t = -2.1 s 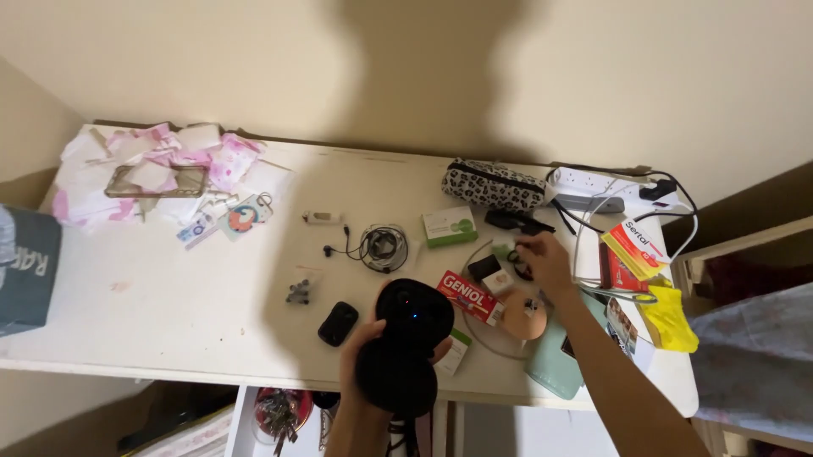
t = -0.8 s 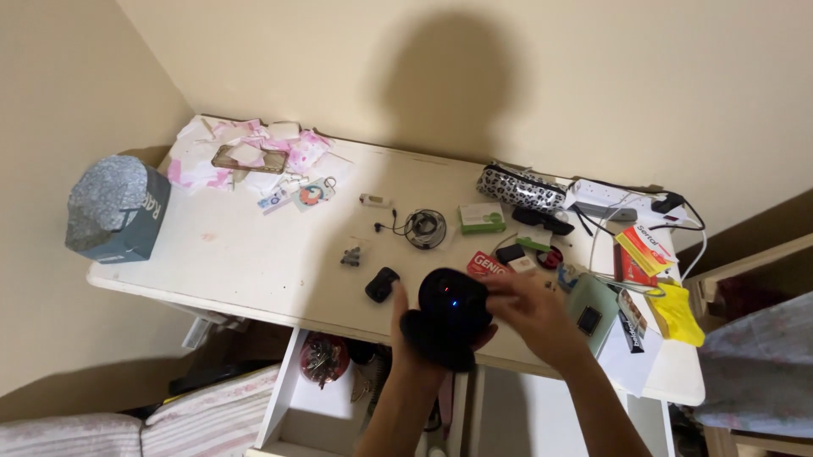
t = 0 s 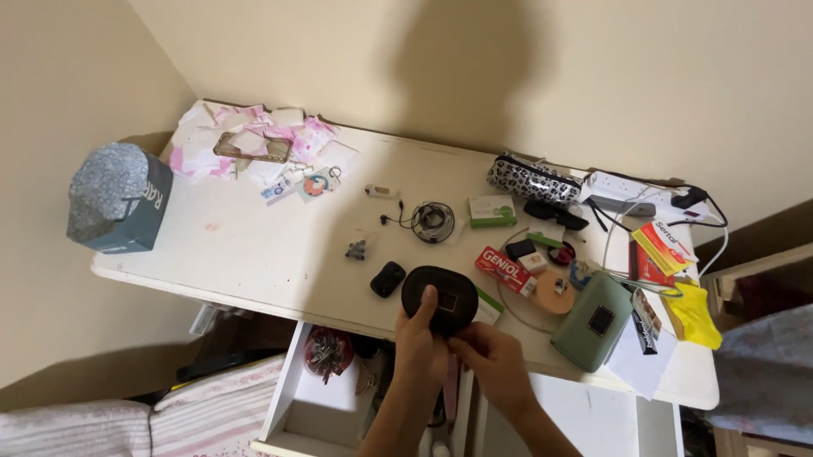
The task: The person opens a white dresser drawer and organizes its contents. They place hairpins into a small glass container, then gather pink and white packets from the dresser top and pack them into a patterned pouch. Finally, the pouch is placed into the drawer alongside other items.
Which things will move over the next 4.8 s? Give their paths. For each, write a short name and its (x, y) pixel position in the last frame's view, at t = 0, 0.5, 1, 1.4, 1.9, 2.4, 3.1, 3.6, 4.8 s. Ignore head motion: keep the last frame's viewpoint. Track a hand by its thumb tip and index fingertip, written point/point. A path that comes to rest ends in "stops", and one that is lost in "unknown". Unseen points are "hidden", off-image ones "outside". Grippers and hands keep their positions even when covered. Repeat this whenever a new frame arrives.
black oval earbud charging case: (440, 298) (453, 321) (443, 332) (455, 297) (604, 252) (602, 241) (598, 235) stops
left hand: (428, 288)/(425, 280) (459, 325)/(448, 303) (456, 332)/(451, 325) (462, 286)/(453, 274) (425, 293)/(422, 289) (415, 303)/(413, 299) (432, 319)/(432, 314) (417, 347)/(437, 334) (242, 259)/(260, 253)
right hand: (452, 342)/(450, 344) (501, 293)/(499, 306) (442, 316)/(443, 312) (466, 310)/(469, 292) (603, 258)/(616, 267) (607, 259)/(620, 255) (560, 316)/(557, 352) (454, 390)/(439, 349) (355, 319)/(353, 328)

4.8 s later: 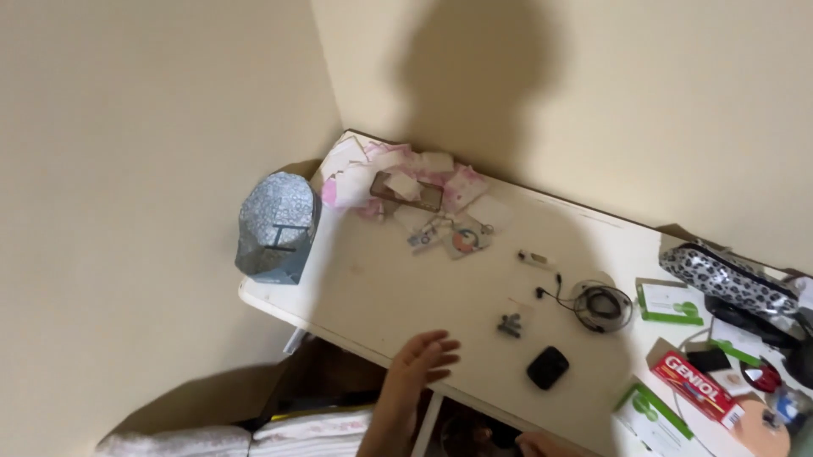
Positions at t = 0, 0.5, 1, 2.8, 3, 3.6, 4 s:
white dresser drawer with hair tools: (473, 435) (473, 435) (473, 435) outside outside outside outside
small clear glass container: (462, 436) (462, 436) (462, 436) (462, 436) (462, 436) (462, 436) outside
left hand: (438, 346)/(449, 336) (432, 398)/(414, 403) outside (432, 427)/(441, 387) (429, 433)/(433, 410) outside/(414, 451) outside
right hand: (523, 420)/(515, 427) outside outside outside outside outside outside

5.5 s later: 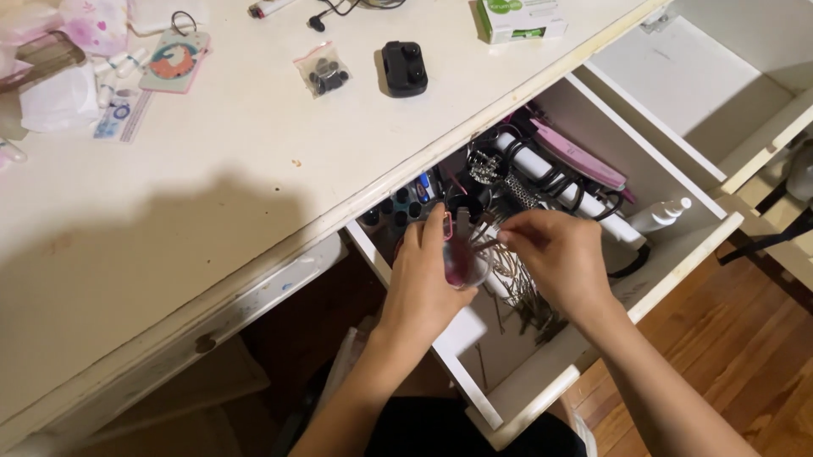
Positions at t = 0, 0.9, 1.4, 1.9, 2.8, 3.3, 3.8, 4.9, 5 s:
small clear glass container: (462, 259) (468, 259) (482, 257) (479, 251) (478, 234) (455, 231) (458, 235) (468, 241) (469, 241)
left hand: (471, 290)/(440, 206) (476, 287)/(431, 203) (480, 289)/(441, 202) (474, 297)/(448, 210) (487, 297)/(453, 198) (464, 279)/(423, 190) (464, 280)/(425, 194) (465, 285)/(434, 199) (464, 286)/(434, 199)
right hand: (498, 233)/(497, 224) (495, 313)/(532, 309) (525, 296)/(533, 298) (543, 302)/(558, 286) (518, 248)/(510, 224) (539, 277)/(514, 259) (565, 302)/(539, 288) (560, 284)/(562, 287) (557, 282)/(560, 286)

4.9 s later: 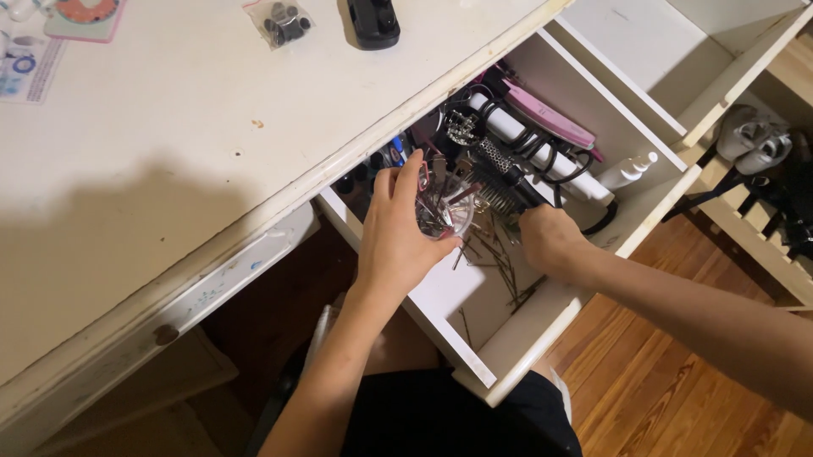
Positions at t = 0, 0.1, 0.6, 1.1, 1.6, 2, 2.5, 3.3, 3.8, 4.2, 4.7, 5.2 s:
gold claw hair clip: hidden hidden hidden hidden hidden hidden hidden (482, 221) (487, 216) (485, 213) (483, 208) (499, 219)
right hand: (536, 244)/(537, 246) (533, 241)/(536, 245) (529, 236)/(530, 243) (524, 239)/(527, 239) (530, 254)/(527, 243) (529, 240)/(529, 233) (538, 228)/(540, 230) (528, 265)/(508, 261) (524, 241)/(491, 231) (513, 268)/(500, 263) (494, 216)/(493, 203) (517, 205)/(508, 192)

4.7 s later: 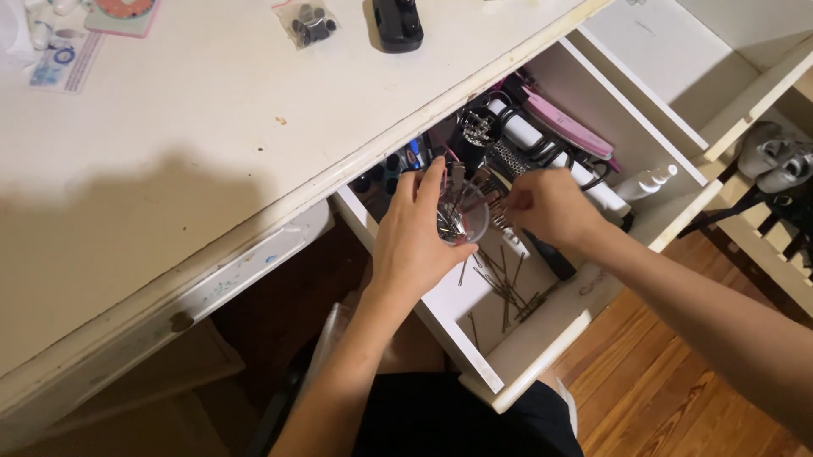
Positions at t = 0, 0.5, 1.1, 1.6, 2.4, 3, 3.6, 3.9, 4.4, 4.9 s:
bunch of metal hairpins: (506, 286) (506, 286) (514, 275) (514, 290) (531, 305) (532, 295) (530, 210) (507, 210) (501, 206) (499, 208)
gold claw hair clip: (498, 212) (513, 224) (494, 190) hidden hidden hidden hidden hidden hidden hidden
right hand: (507, 221)/(507, 208) (531, 211)/(522, 198) (503, 252)/(487, 247) (507, 276)/(459, 270) (536, 313)/(524, 314) (536, 307)/(528, 307) (475, 193)/(463, 179) (497, 295)/(460, 285) (500, 327)/(485, 321) (507, 341)/(503, 338)

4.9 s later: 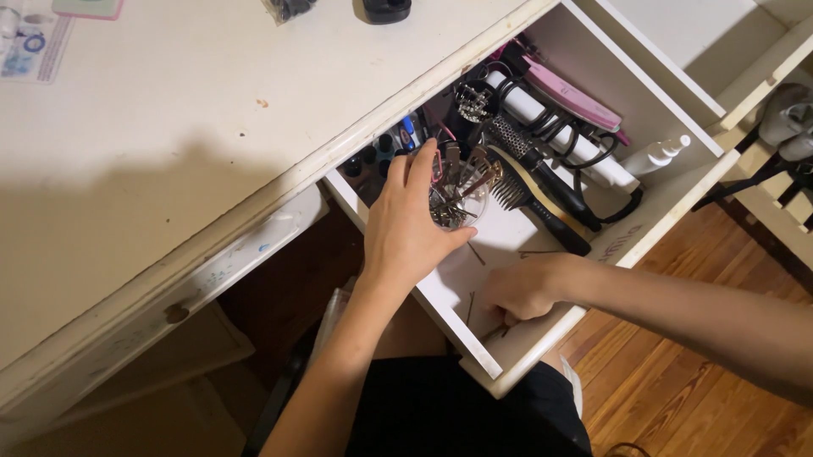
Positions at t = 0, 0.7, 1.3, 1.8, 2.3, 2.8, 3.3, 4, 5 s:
right hand: (509, 324)/(506, 322) (514, 210)/(509, 205) (511, 237)/(516, 227) (473, 247)/(481, 244) (518, 214)/(525, 196) (548, 245)/(530, 243) (562, 269)/(555, 273) (557, 259)/(555, 261) (524, 299)/(514, 272)

